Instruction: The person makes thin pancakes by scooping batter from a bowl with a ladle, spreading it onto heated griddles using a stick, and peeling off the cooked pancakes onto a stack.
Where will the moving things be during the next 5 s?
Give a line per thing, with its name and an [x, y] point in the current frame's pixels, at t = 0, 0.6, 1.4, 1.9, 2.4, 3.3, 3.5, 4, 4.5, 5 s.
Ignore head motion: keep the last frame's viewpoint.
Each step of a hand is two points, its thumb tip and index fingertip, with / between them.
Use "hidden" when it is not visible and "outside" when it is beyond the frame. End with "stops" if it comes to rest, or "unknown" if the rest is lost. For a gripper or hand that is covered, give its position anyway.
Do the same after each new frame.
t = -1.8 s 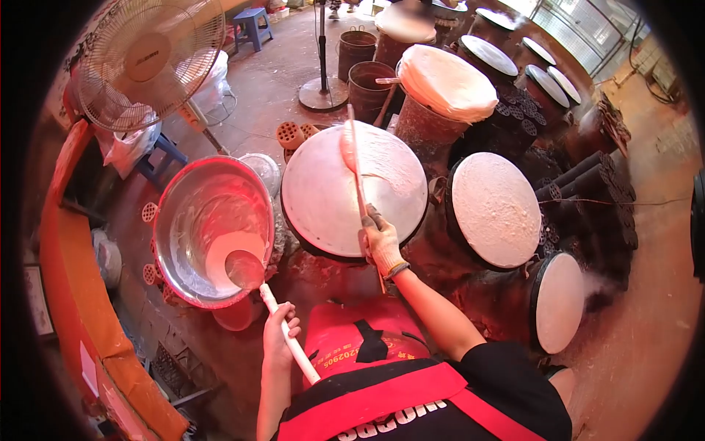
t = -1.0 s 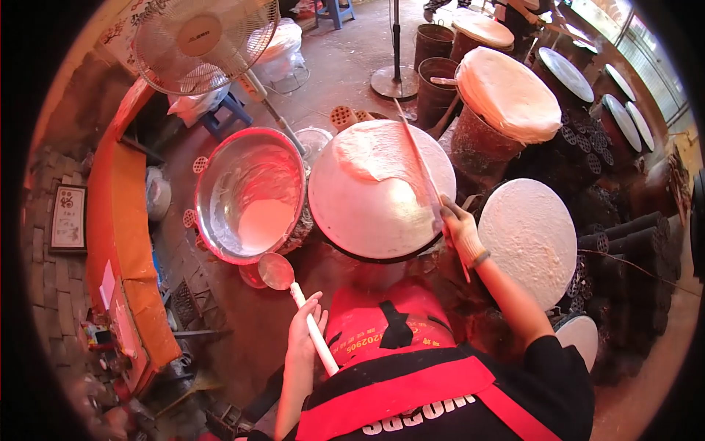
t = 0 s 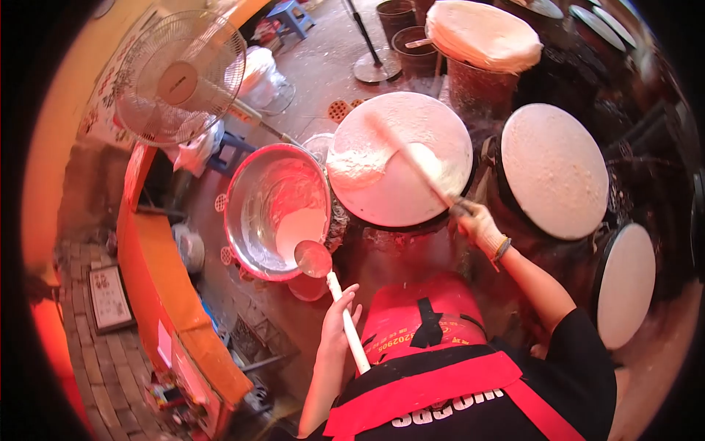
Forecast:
metal ladle with pale handle: [336, 293] [276, 333] [283, 321] [309, 316] [348, 294] [342, 271] [339, 272] [344, 250] [335, 231] [326, 280]
flat wooden spreading stick: [424, 179] [320, 166] [376, 241] [412, 244] [414, 219] [404, 204] [444, 215] [415, 227] [424, 237] [431, 239]
left hand: [351, 295]/[353, 287] [287, 337]/[289, 329] [293, 328]/[295, 319] [321, 321]/[325, 312] [363, 302]/[367, 293] [351, 278]/[350, 276] [349, 281]/[348, 276] [350, 249]/[350, 251] [345, 218]/[348, 222] [333, 280]/[335, 281]
right hand: [458, 210]/[452, 201] [317, 192]/[315, 194] [372, 245]/[367, 246] [410, 250]/[405, 253] [441, 240]/[434, 235] [421, 227]/[422, 214] [440, 234]/[444, 223] [429, 259]/[431, 243] [426, 253]/[424, 246] [426, 276]/[430, 265]

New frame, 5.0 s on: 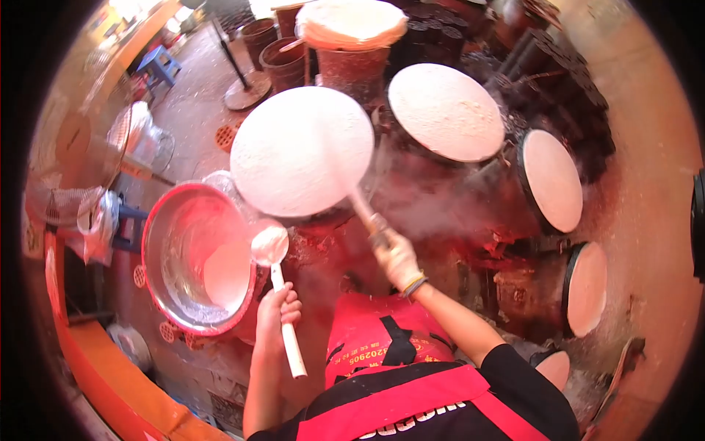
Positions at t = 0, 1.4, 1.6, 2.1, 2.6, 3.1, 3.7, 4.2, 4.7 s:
metal ladle with pale handle: [280, 289] [584, 261] [590, 278] [581, 326] [566, 349] [451, 341] [334, 203] [340, 224] [303, 283]
flat wooden spreading stick: [361, 207] [633, 318] [638, 404] outside outside [572, 325] [396, 187] [380, 225] [395, 225]
thin round pancake: [553, 372] [619, 311] [606, 378] outside outside hidden hidden hidden hidden
left hand: [287, 285]/[289, 285] [583, 264]/[583, 267] [590, 279]/[589, 284] [581, 324]/[578, 332] [560, 354]/[556, 356] [461, 332]/[464, 333] [344, 198]/[337, 196] [349, 219]/[344, 221] [300, 269]/[316, 264]
right hand: [373, 242]/[371, 232] [627, 314]/[624, 314] [637, 397]/[635, 395] outside outside [555, 351]/[546, 342] [414, 235]/[415, 219] [396, 260]/[397, 251] [419, 262]/[418, 244]

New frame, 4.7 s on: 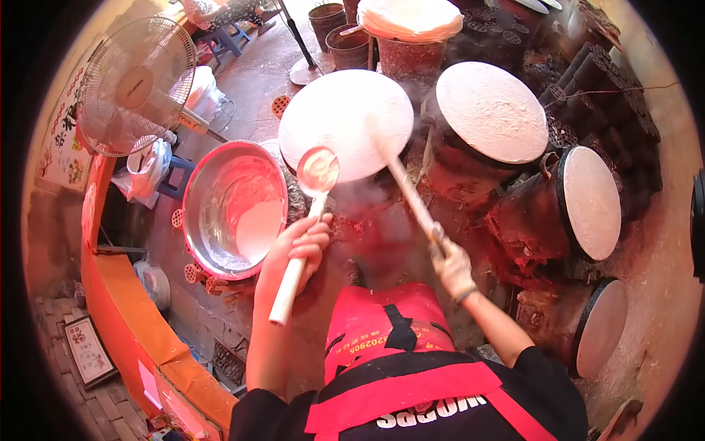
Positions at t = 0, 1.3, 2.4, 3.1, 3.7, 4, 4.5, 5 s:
metal ladle with pale handle: [307, 229] [249, 220] [149, 255] [145, 237] [549, 333] [643, 361] [606, 366] [653, 331]
flat wooden spreading stick: [416, 206] [244, 243] [211, 236] [246, 228] [534, 371] [621, 391] [579, 384] [587, 371]
left hand: [308, 217]/[323, 215] [244, 229]/[244, 226] [150, 251]/[152, 246] [150, 231]/[144, 237] [550, 339]/[537, 332] [636, 367]/[640, 359] [607, 370]/[611, 363] [650, 333]/[648, 333]
right hand: [433, 247]/[436, 230] [237, 245]/[248, 248] [276, 254]/[237, 235] [331, 270]/[294, 257] [487, 408]/[488, 398] [586, 415]/[597, 411] [568, 386]/[570, 384] [583, 367]/[582, 369]

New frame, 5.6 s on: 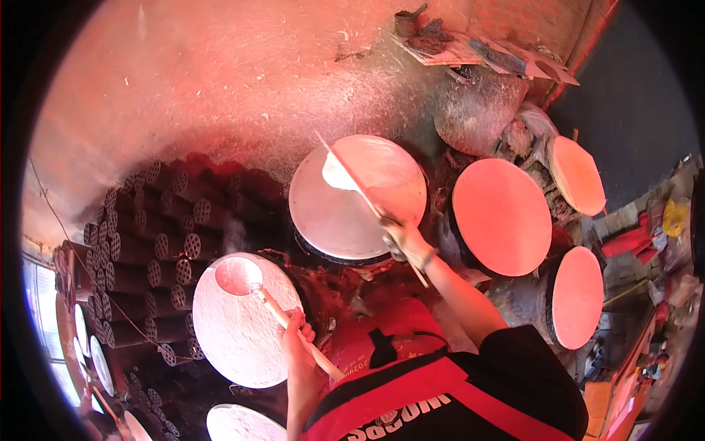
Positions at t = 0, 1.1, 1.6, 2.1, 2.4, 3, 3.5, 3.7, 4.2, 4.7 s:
metal ladle with pale handle: [278, 312] [327, 319] [353, 325] [363, 338] [354, 326] [301, 419] [309, 408] [316, 414] [342, 387] [387, 340]
flat wooden spreading stick: [372, 207] [377, 206] [378, 197] [402, 197] [407, 218] [299, 247] [387, 257] [320, 263] [384, 252] [425, 199]
left hand: [298, 309]/[294, 313] [347, 312]/[338, 304] [374, 312]/[359, 306] [387, 330]/[369, 325] [378, 323]/[366, 311] [329, 420]/[317, 408] [335, 413]/[324, 398] [340, 416]/[329, 402] [370, 392]/[357, 377] [415, 342]/[406, 333]
right hand: [381, 220]/[378, 212] [396, 214]/[384, 208] [405, 199]/[394, 199] [446, 195]/[430, 193] [453, 224]/[439, 222] [301, 254]/[299, 245] [381, 266]/[381, 255] [329, 270]/[325, 263] [386, 259]/[380, 260] [432, 213]/[422, 207]

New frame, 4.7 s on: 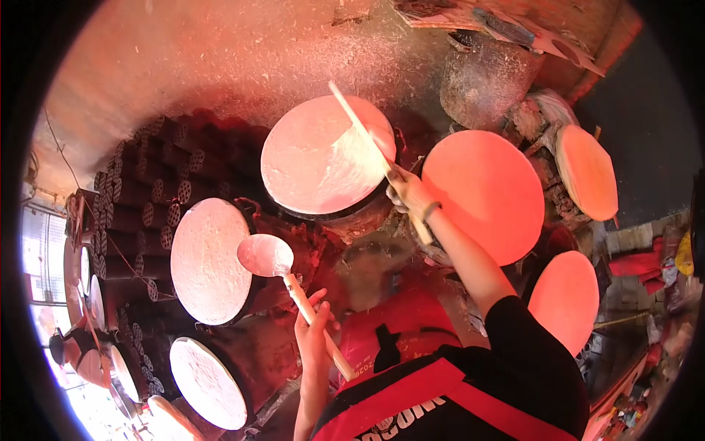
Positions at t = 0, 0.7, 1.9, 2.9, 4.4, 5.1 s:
metal ladle with pale handle: [298, 295] [314, 274] [276, 280] [382, 315] [562, 226] [591, 221]
flat wooden spreading stick: [382, 161] [393, 166] [347, 269] [527, 275] [593, 176] [587, 196]
thin round pancake: [564, 303] [564, 303] [564, 303] [564, 303] [615, 182] [592, 176]
left hand: [326, 305]/[323, 294] [323, 277]/[324, 275] [281, 276]/[287, 281] [381, 316]/[390, 318] [563, 245]/[561, 240] [593, 225]/[589, 228]
right hand: [386, 176]/[382, 170] [394, 172]/[391, 164] [382, 308]/[382, 289] [517, 332]/[519, 327] [630, 205]/[633, 195] [599, 229]/[601, 225]

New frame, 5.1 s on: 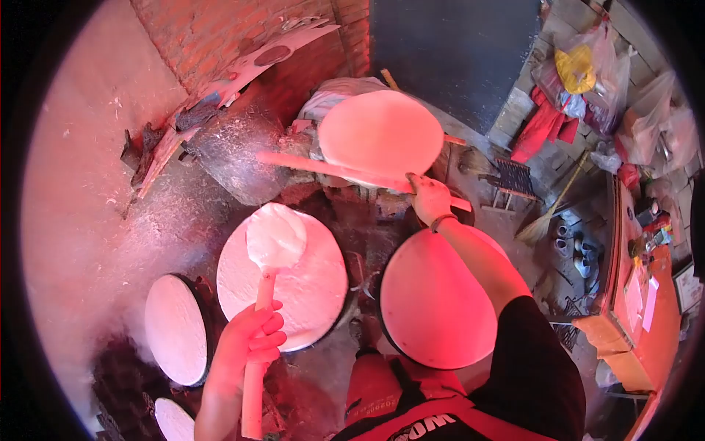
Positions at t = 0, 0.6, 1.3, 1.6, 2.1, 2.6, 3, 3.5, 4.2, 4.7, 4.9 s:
metal ladle with pale handle: [264, 303] [497, 312] [473, 308] [404, 401] outside [400, 440] [411, 437] outside [384, 438] outside outside
flat wooden spreading stick: [369, 179] [533, 315] [516, 323] [495, 332] [494, 332] [516, 306] [512, 324] [502, 311] [476, 361] [374, 327] [381, 343]
left hand: [265, 309]/[278, 304] [501, 317]/[502, 311] [462, 326]/[462, 321] [411, 401]/[412, 402] [375, 436]/[376, 439] [410, 432]/[410, 433] [417, 430]/[417, 427] outside/[416, 439] [396, 437]/[391, 427] outside outside
right hand: [415, 192]/[415, 183] [539, 342]/[525, 342] [517, 345]/[513, 330] [494, 350]/[491, 335] [497, 350]/[497, 337] [514, 328]/[510, 315] [529, 333]/[517, 324] [523, 316]/[509, 309] [507, 382]/[498, 369] [373, 341]/[377, 327] [376, 354]/[387, 341]

